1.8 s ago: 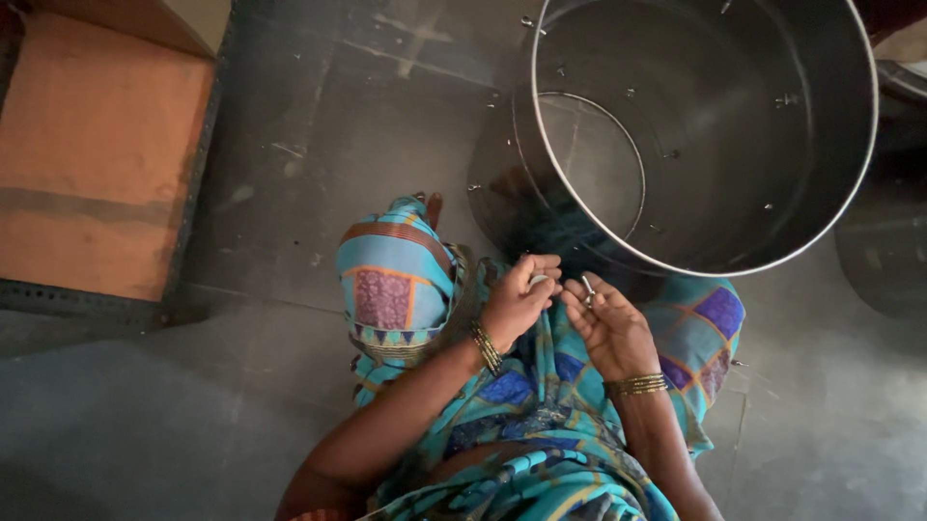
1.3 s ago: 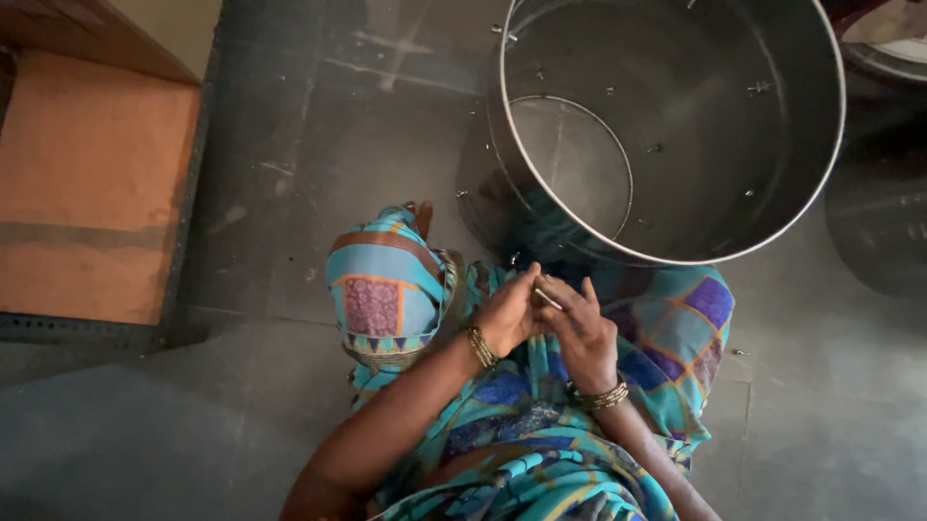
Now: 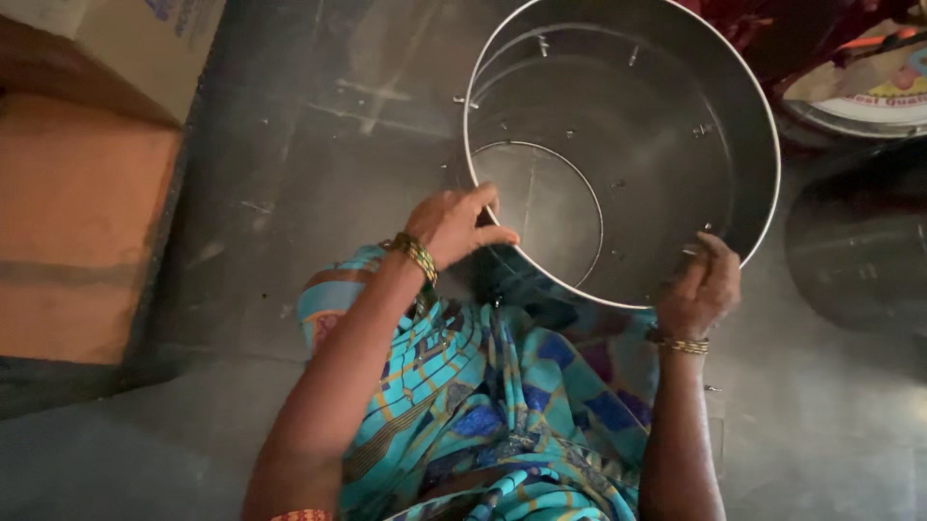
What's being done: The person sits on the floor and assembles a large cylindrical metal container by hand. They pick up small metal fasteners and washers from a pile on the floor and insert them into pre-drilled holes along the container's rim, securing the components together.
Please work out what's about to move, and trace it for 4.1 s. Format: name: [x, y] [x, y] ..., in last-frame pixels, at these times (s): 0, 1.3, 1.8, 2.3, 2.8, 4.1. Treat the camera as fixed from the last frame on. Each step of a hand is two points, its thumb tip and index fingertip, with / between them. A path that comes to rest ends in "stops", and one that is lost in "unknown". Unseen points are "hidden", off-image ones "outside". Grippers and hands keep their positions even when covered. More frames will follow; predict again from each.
large steel cylindrical shell: [614, 162] [613, 151] [622, 149] [630, 145] [606, 152] [606, 152]
small metal eye bolt: [690, 252] [689, 225] [746, 211] [750, 185] [756, 257] [532, 322]
flat metal washer: hidden hidden hidden hidden [502, 292] [523, 311]
left hand: [515, 237]/[489, 207] [480, 146]/[456, 103] [524, 227]/[464, 173] [535, 229]/[514, 209] [504, 254]/[520, 269] [524, 280]/[552, 278]
right hand: [710, 249]/[702, 234] [708, 226]/[703, 210] [770, 204]/[761, 193] [773, 181]/[765, 172] [782, 265]/[779, 255] [537, 331]/[541, 321]

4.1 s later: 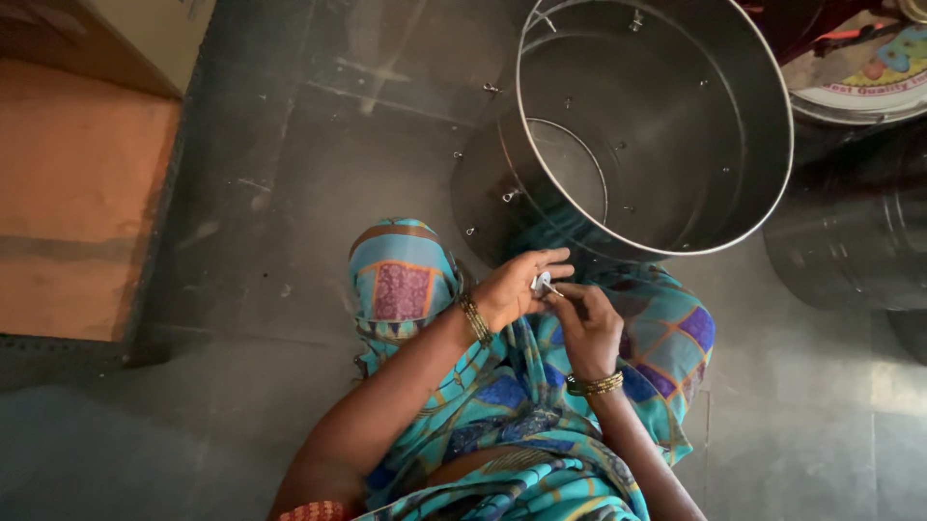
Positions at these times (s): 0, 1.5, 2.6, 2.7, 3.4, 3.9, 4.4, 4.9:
small metal eye bolt: [553, 289] [591, 272] [573, 266] [573, 266] [573, 266] [567, 276] [560, 276] [558, 278]
left hand: [543, 252]/[565, 254] [526, 238]/[551, 253] [534, 238]/[548, 264] [538, 242]/[550, 270] [554, 292]/[545, 283] [568, 285]/[567, 286] [561, 282]/[559, 284] [561, 282]/[557, 285]
right hand: [557, 298]/[560, 290] [598, 281]/[595, 278] [572, 296]/[572, 289] [555, 303]/[558, 290] [612, 297]/[615, 294] [663, 193]/[660, 183] [572, 239]/[573, 238] [561, 259]/[559, 259]

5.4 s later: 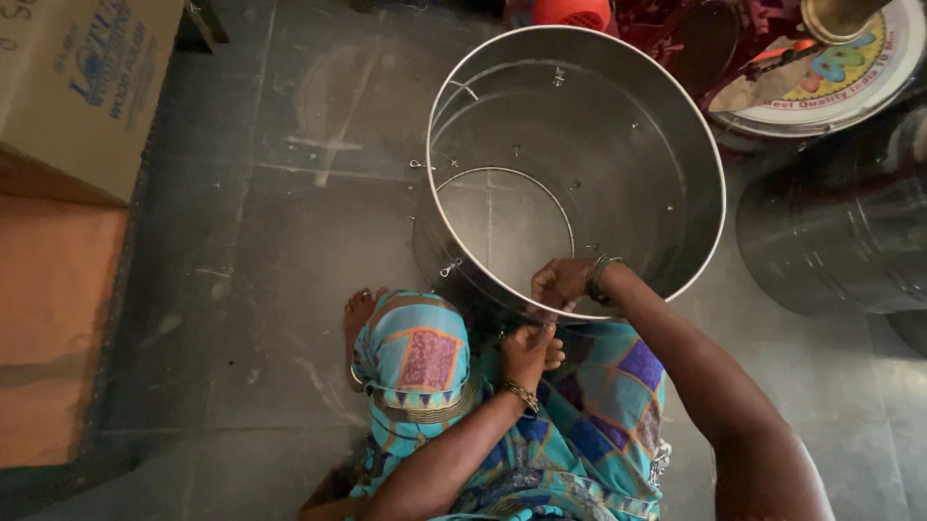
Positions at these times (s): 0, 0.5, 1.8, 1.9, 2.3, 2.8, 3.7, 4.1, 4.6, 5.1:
right hand: [550, 308]/[534, 310] [543, 312]/[542, 310] [545, 315]/[553, 316] [542, 316]/[552, 318] [544, 315]/[551, 312] [542, 313]/[549, 313] [545, 312]/[562, 314] [531, 301]/[552, 310] [528, 297]/[549, 310] [547, 315]/[556, 314]

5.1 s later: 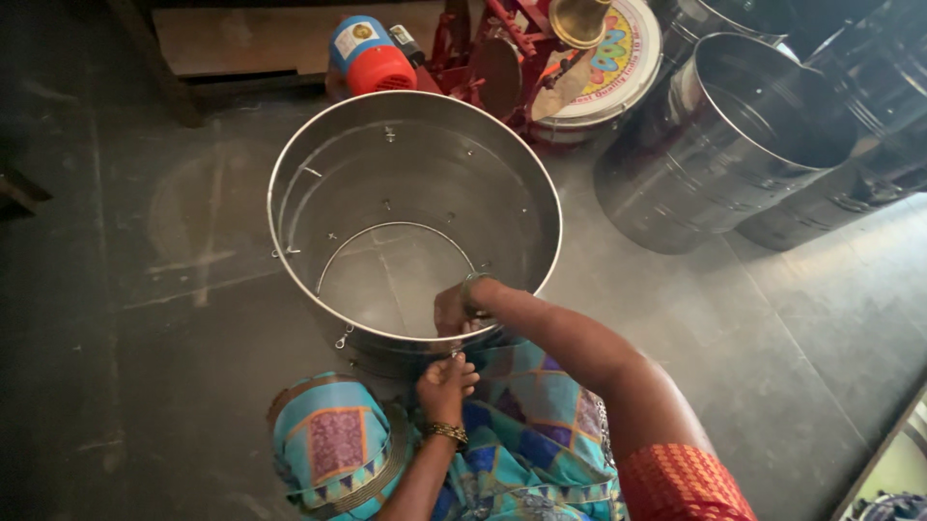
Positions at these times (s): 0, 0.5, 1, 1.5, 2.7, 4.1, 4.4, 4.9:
right hand: [447, 346]/[456, 342] [447, 341]/[446, 344] [441, 341]/[436, 347] [444, 335]/[446, 334] [456, 345]/[444, 345] stops

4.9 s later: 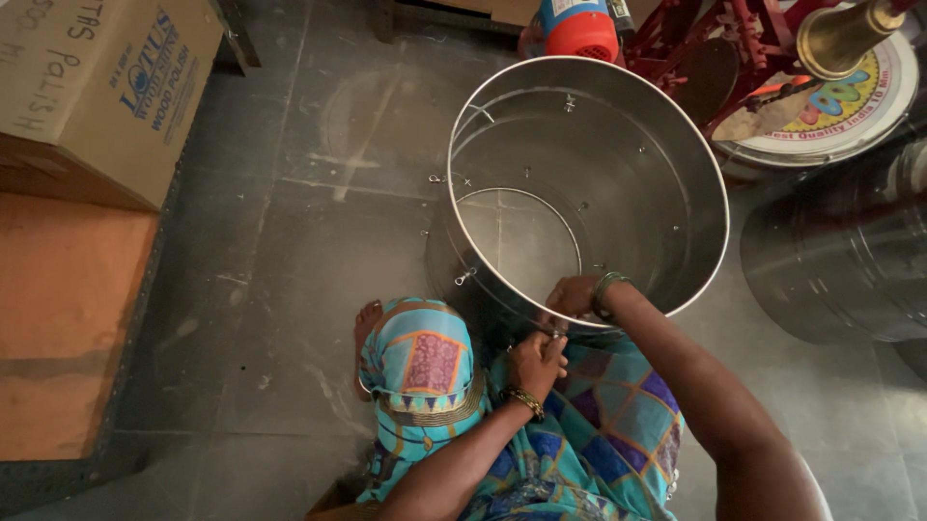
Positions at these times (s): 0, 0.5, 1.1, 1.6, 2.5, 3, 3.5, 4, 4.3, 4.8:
right hand: [557, 331]/[544, 324] [559, 326]/[550, 326] [560, 326]/[557, 327] [556, 321]/[550, 323] [534, 294]/[547, 302] [534, 293]/[542, 302] [534, 287]/[548, 303] [533, 288]/[546, 316] [532, 291]/[544, 317] [563, 330]/[545, 325]

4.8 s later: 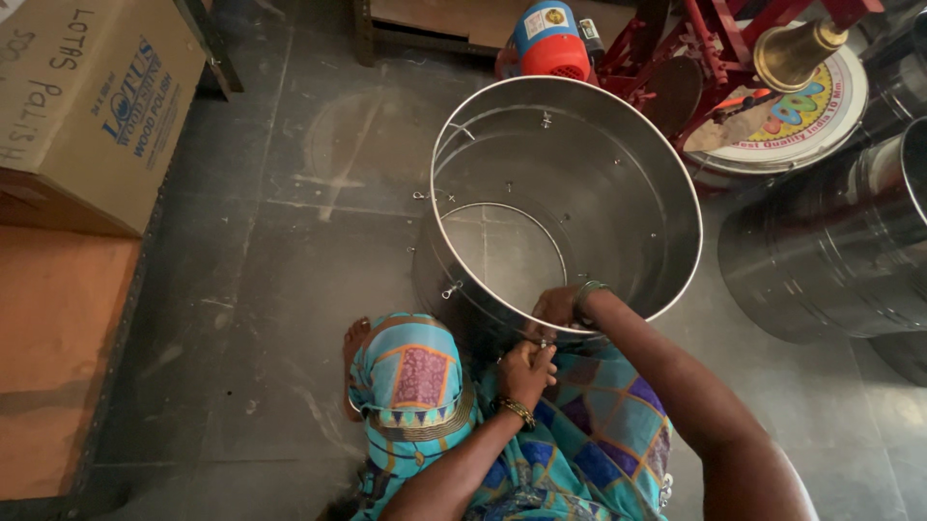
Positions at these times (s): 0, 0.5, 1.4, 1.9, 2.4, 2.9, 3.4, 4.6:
right hand: [547, 339]/[530, 335] [549, 336]/[553, 336] [550, 337]/[527, 334] [545, 338]/[531, 336] [548, 337]/[544, 338] [546, 339]/[536, 336] stops

